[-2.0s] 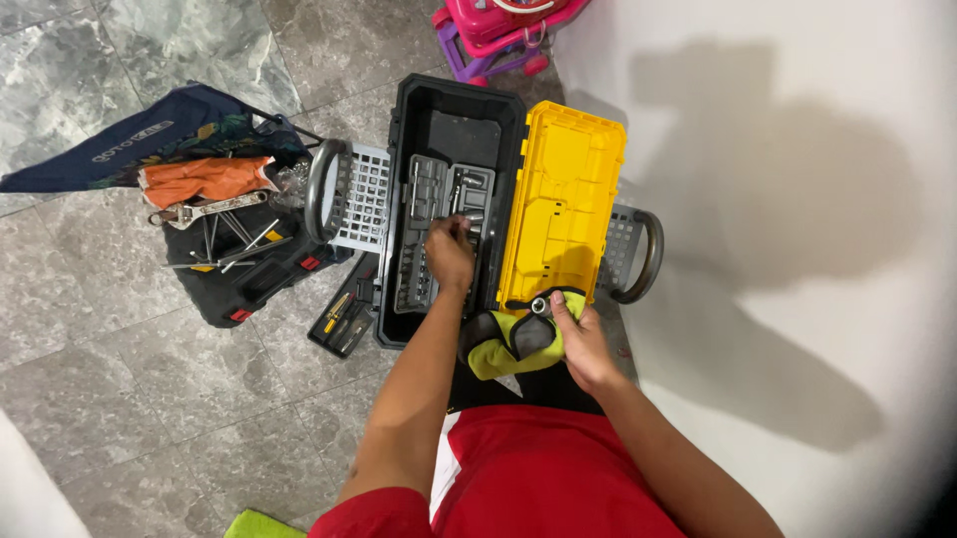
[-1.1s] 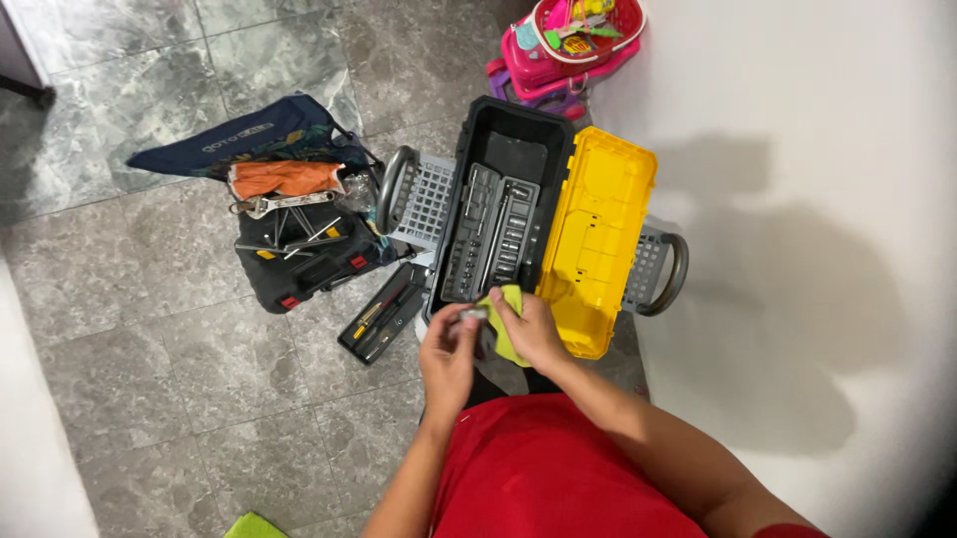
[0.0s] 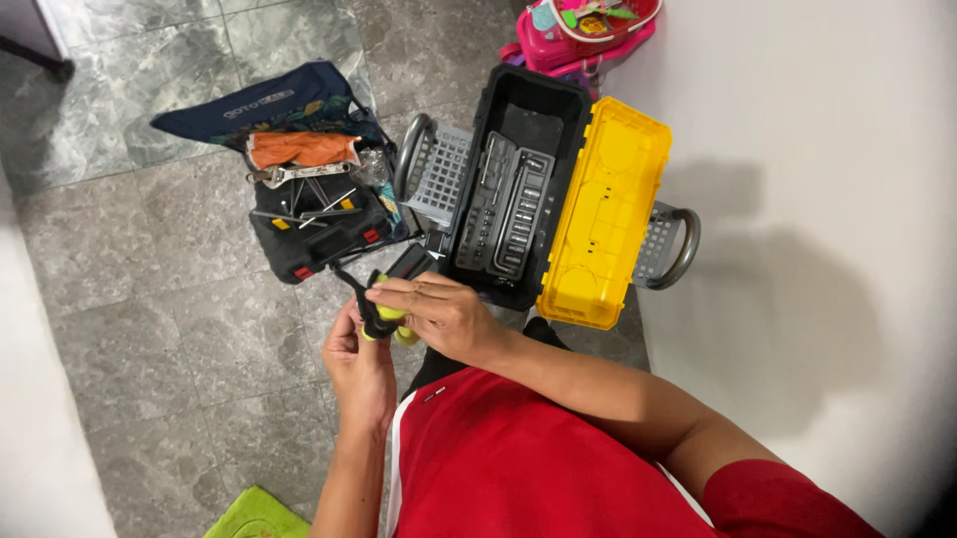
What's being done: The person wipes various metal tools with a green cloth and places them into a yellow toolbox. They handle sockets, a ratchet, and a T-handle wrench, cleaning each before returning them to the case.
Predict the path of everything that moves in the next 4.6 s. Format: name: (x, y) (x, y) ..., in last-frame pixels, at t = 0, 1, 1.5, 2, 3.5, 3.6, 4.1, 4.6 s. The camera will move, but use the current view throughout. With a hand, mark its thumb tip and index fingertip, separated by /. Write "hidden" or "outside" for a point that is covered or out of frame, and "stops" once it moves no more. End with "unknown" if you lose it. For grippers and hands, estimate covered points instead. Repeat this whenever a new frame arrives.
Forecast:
green and black cloth: (386, 309) (399, 300) (403, 293) (429, 290) (578, 294) (574, 288) (573, 278) (576, 278)
left hand: (370, 312)/(365, 291) (364, 291)/(369, 280) (361, 294)/(368, 270) (378, 294)/(380, 266) (510, 183)/(511, 179) (510, 186)/(508, 185) (517, 179)/(506, 170) (489, 173)/(487, 175)
right hand: (395, 319)/(371, 288) (383, 298)/(398, 287) (395, 301)/(390, 276) (420, 281)/(426, 282) (569, 286)/(570, 285) (565, 278)/(567, 279) (566, 269)/(566, 268) (570, 269)/(569, 267)

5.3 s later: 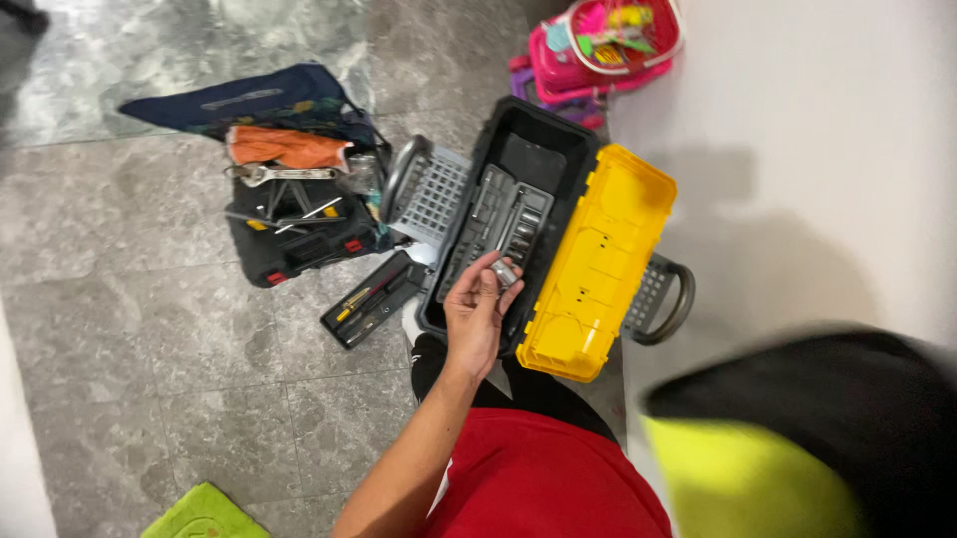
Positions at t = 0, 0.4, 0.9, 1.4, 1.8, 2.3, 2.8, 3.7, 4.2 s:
green and black cloth: (792, 448) outside outside (412, 417) (363, 417) (379, 415) (434, 354) (429, 331) (430, 328)
chrome socket: (504, 273) (463, 315) (425, 344) (379, 383) (346, 411) hidden hidden hidden hidden
left hand: (487, 272)/(497, 254) (451, 327)/(457, 288) (415, 358)/(421, 327) (422, 405)/(417, 383) (359, 417)/(346, 401) (349, 400)/(378, 382) (442, 332)/(439, 317) stops
right hand: (591, 378)/(608, 343) (501, 391)/(514, 357) (495, 388)/(514, 362) (421, 431)/(413, 409) (357, 433)/(366, 405) (372, 407)/(364, 395) (499, 309)/(490, 286) (484, 264)/(508, 230) (490, 228)/(512, 203)

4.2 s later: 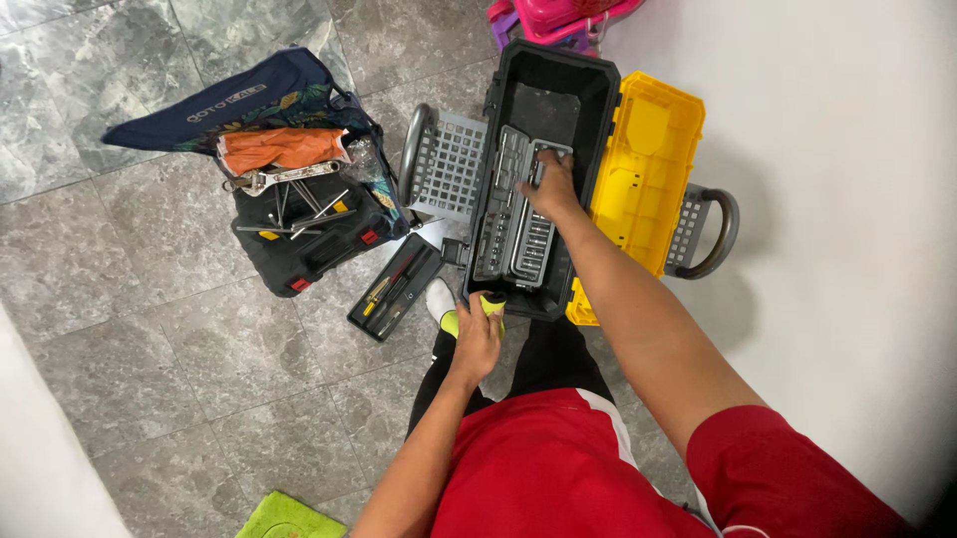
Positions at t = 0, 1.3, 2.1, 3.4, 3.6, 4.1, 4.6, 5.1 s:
green and black cloth: (478, 309) (477, 345) (632, 393) (681, 382) (681, 384) (679, 370) (647, 387) (664, 394)
left hand: (495, 312)/(486, 291) (459, 326)/(468, 318) (588, 366)/(593, 349) (652, 367)/(646, 363) (648, 381)/(648, 376) (652, 370)/(648, 363) (630, 364)/(624, 340) (627, 371)/(621, 352)
right hand: (519, 187)/(540, 155) (494, 263)/(513, 248) (625, 400)/(630, 382) (672, 382)/(675, 358) (662, 385)/(672, 366) (667, 365)/(661, 356) (649, 388)/(631, 347) (661, 387)/(656, 360)

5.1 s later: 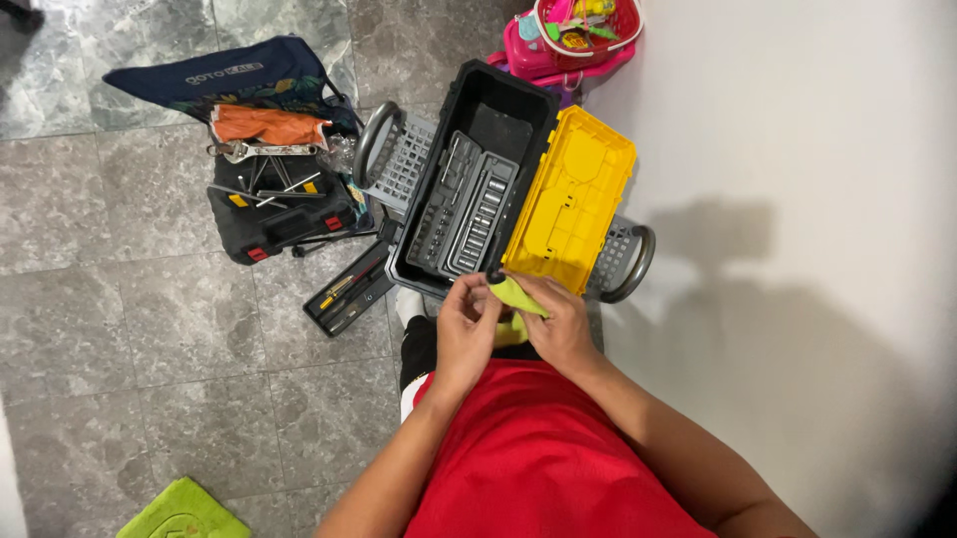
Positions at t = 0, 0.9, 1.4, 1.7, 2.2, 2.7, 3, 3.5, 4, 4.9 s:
green and black cloth: (516, 302) (497, 273) (466, 283) (494, 274) (509, 288) (498, 302) (526, 276) (535, 318) (583, 333) (577, 319)
chrome socket: hidden (473, 275) (464, 270) (458, 266) (472, 283) (479, 260) (472, 262) (499, 200) hidden hidden
left hand: (497, 292)/(495, 278) (477, 271)/(485, 273) (457, 279)/(456, 255) (451, 275)/(460, 259) (481, 282)/(475, 281) (489, 276)/(480, 255) (477, 273)/(478, 256) (500, 203)/(494, 193) (483, 173)/(500, 152) (498, 184)/(500, 173)
right hand: (517, 299)/(509, 269) (500, 295)/(497, 278) (478, 283)/(476, 253) (490, 267)/(486, 251) (492, 282)/(495, 262) (503, 278)/(505, 259) (492, 290)/(498, 263) (520, 308)/(532, 303) (575, 321)/(580, 327) (568, 304)/(570, 315)

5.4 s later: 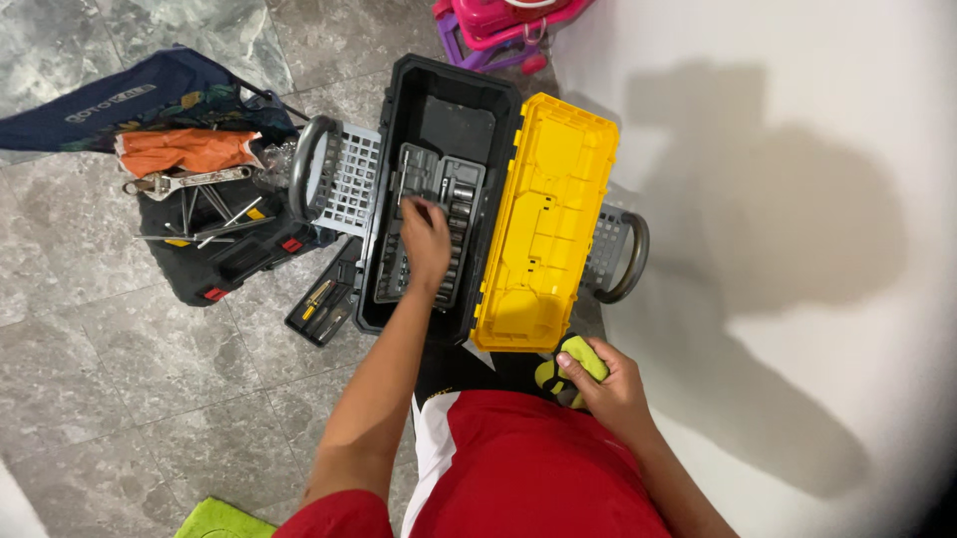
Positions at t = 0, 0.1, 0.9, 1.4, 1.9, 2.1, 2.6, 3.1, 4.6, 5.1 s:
green and black cloth: (571, 369) (566, 368) (437, 353) (454, 349) (456, 346) (457, 343) (456, 344) (448, 337) stops
left hand: (435, 203)/(425, 194) (452, 233)/(438, 205) (419, 314)/(429, 306) (471, 304)/(461, 292) (477, 303)/(468, 290) (477, 302)/(467, 290) (476, 301)/(467, 290) (477, 301)/(467, 290) (468, 299)/(445, 281) (469, 303)/(448, 284)
right hand: (561, 358)/(561, 358) (555, 357)/(555, 357) (440, 235)/(431, 228) (462, 212)/(446, 201) (470, 193)/(448, 172) (458, 172)/(459, 173) (460, 218)/(439, 207) (461, 201)/(447, 194) (445, 200)/(448, 191) (454, 208)/(449, 193)

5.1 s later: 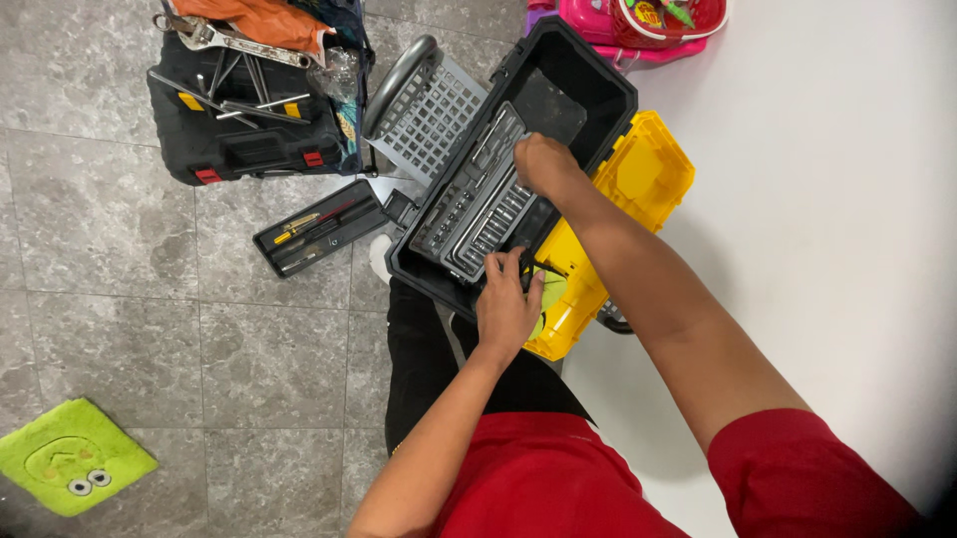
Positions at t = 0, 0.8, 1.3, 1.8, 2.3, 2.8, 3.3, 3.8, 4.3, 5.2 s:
right hand: (526, 183)/(527, 166) (552, 164)/(546, 160) (519, 203)/(527, 182) (514, 198)/(508, 191) (529, 182)/(520, 176) (514, 187)/(515, 183) (531, 177)/(524, 173) (522, 179)/(528, 171) (512, 207)/(501, 204) (516, 182)/(520, 174)

